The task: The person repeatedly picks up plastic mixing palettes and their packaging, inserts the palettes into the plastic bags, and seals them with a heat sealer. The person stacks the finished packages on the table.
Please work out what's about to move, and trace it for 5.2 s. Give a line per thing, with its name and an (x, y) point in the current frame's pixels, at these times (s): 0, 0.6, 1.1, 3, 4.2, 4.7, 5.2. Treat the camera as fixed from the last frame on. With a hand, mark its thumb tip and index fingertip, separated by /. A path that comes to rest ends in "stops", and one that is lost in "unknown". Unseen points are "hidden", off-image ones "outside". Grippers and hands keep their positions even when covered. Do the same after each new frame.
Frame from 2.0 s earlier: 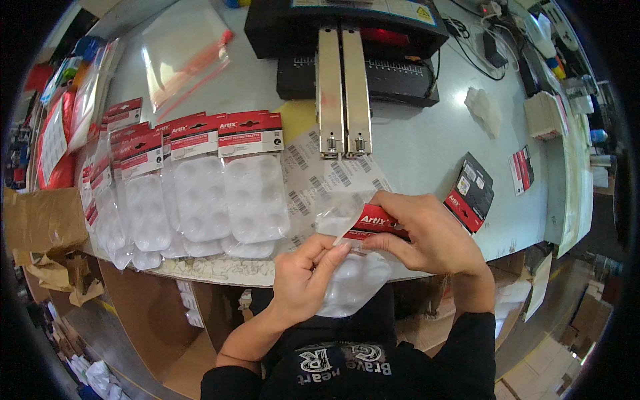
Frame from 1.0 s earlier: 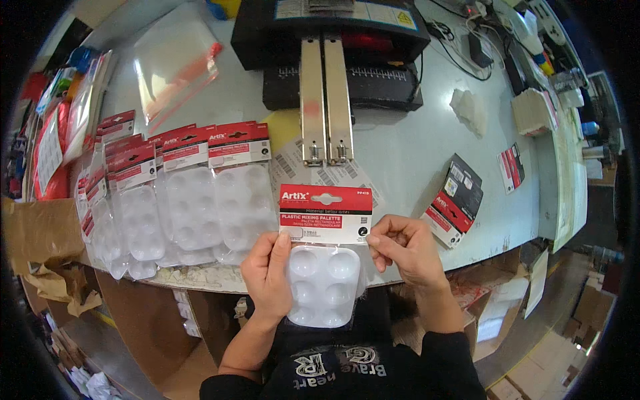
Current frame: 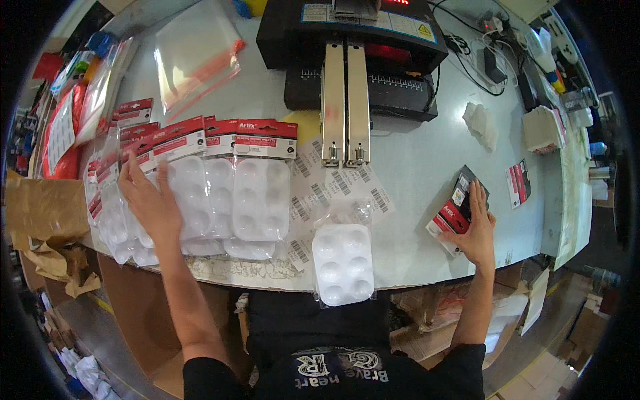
bagged white mixing palette: (188, 195) (152, 211) stops
bagged white mixing palette: (343, 263) (349, 266) (343, 276) (194, 197) stops
bagged white mixing palette: hidden hidden hidden (343, 260) (334, 269) (335, 265) (336, 250)
red Artix header card: (179, 139) (139, 157) stops
red Artix header card: (455, 213) (400, 230) (366, 229) (174, 145) stops
red Artix header card: hidden hidden (457, 202) (455, 212) (346, 206) (345, 203) (339, 185)
left hand: (166, 151)/(155, 144) (331, 247)/(330, 245) (331, 248)/(331, 248) (302, 212)/(286, 210) (299, 228)/(307, 236) (298, 221)/(305, 223) (299, 198)/(308, 209)
right hand: (441, 237)/(472, 184) (390, 245)/(404, 205) (360, 250)/(373, 224) (442, 234)/(473, 192) (382, 235)/(380, 235) (382, 233)/(375, 234) (379, 204)/(374, 209)

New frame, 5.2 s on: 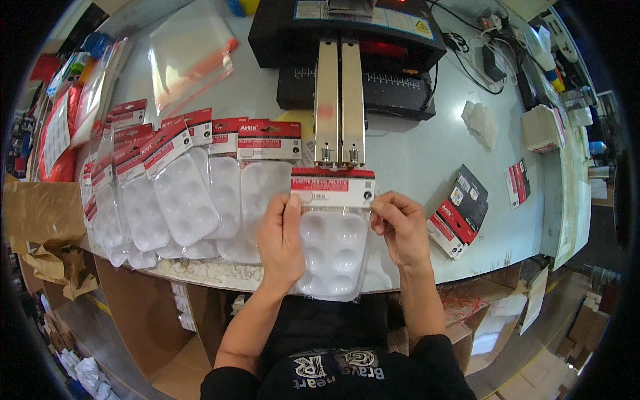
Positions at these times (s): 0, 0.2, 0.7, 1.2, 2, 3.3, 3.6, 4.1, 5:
bagged white mixing palette: (331, 254) (330, 260) (330, 253) (328, 240) (201, 184) stops
bagged white mixing palette: hidden hidden hidden (335, 289) (335, 289) (335, 283) (339, 287) (323, 273) (311, 236)
red Artix header card: (333, 188) (330, 190) (331, 181) (327, 170) (192, 126) stops
red Artix header card: hidden hidden hidden (455, 210) (455, 205) (360, 226) (359, 232) (327, 207) (318, 165)
left hand: (293, 200)/(303, 212) (289, 206)/(298, 217) (290, 197)/(301, 204) (291, 184)/(295, 197) (247, 191)/(228, 163) (326, 250)/(326, 250) (329, 253)/(328, 254) (284, 230)/(293, 233) (262, 178)/(266, 175)
right hand: (376, 206)/(370, 211) (376, 211)/(371, 213) (375, 202)/(369, 198) (368, 188)/(366, 190) (429, 237)/(471, 185) (347, 240)/(369, 224) (349, 249)/(361, 224) (370, 232)/(366, 233) (389, 188)/(393, 176)

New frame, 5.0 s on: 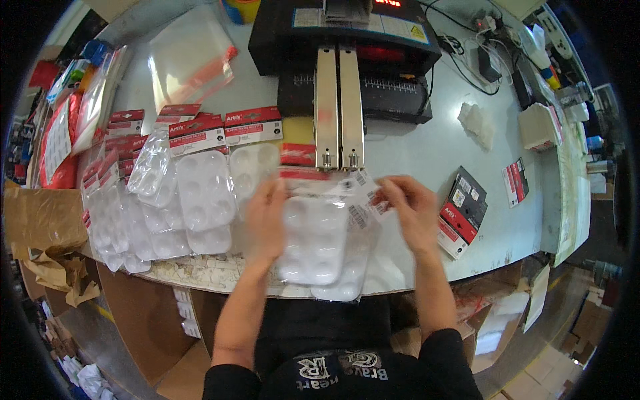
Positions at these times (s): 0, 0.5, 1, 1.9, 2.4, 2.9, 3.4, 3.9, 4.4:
bagged white mixing palette: (313, 240) (256, 181) stops
bagged white mixing palette: (340, 285) (342, 265) (341, 289) (329, 277) (327, 275) (326, 257) (329, 246) (329, 229) (286, 268)
red Artix header card: (318, 170) (247, 128) stops
red Artix header card: (460, 212) (454, 215) (367, 234) (340, 219) (334, 214) (327, 194) (329, 182) (327, 159) (281, 199)
left hand: (264, 184)/(267, 181) (331, 230)/(321, 225) (331, 255)/(333, 253) (300, 237)/(307, 239) (291, 233)/(302, 240) (291, 206)/(297, 223) (293, 189)/(299, 207) (294, 174)/(296, 190) (244, 203)/(250, 212)
right hand: (388, 191)/(392, 180) (442, 231)/(469, 193) (355, 246)/(369, 221) (379, 224)/(377, 225) (374, 242)/(369, 246) (365, 211)/(365, 217) (371, 192)/(372, 204) (366, 178)/(364, 188) (346, 218)/(342, 219)

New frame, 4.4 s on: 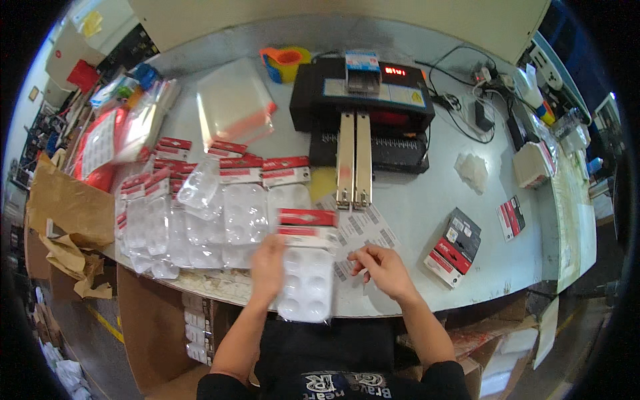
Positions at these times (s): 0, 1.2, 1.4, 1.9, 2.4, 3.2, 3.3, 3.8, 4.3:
bagged white mixing palette: (201, 187) (225, 161) (234, 148) (223, 176) hidden hidden hidden hidden hidden
bagged white mixing palette: (306, 284) (274, 212) (276, 213) (267, 223) (253, 227) (270, 252) (282, 257) (337, 316) (335, 350)
red Artix header card: (227, 150) (246, 145) (251, 135) (229, 147) hidden hidden hidden hidden hidden
red Artix header card: (307, 228) (263, 168) (266, 167) (263, 170) (252, 177) (268, 193) (287, 194) (345, 237) (365, 293)
left hand: (276, 229)/(279, 239) (234, 165)/(211, 152) (236, 170)/(220, 153) (235, 202)/(210, 183) (233, 228)/(198, 208) (233, 229)/(233, 222) (236, 237)/(237, 228) (244, 268)/(258, 256) (281, 343)/(277, 288)
right hand: (358, 248)/(354, 251) (265, 210)/(291, 197) (268, 210)/(294, 198) (263, 219)/(280, 202) (271, 197)/(271, 199) (263, 254)/(279, 207) (275, 259)/(289, 212) (331, 317)/(327, 266) (335, 360)/(328, 307)

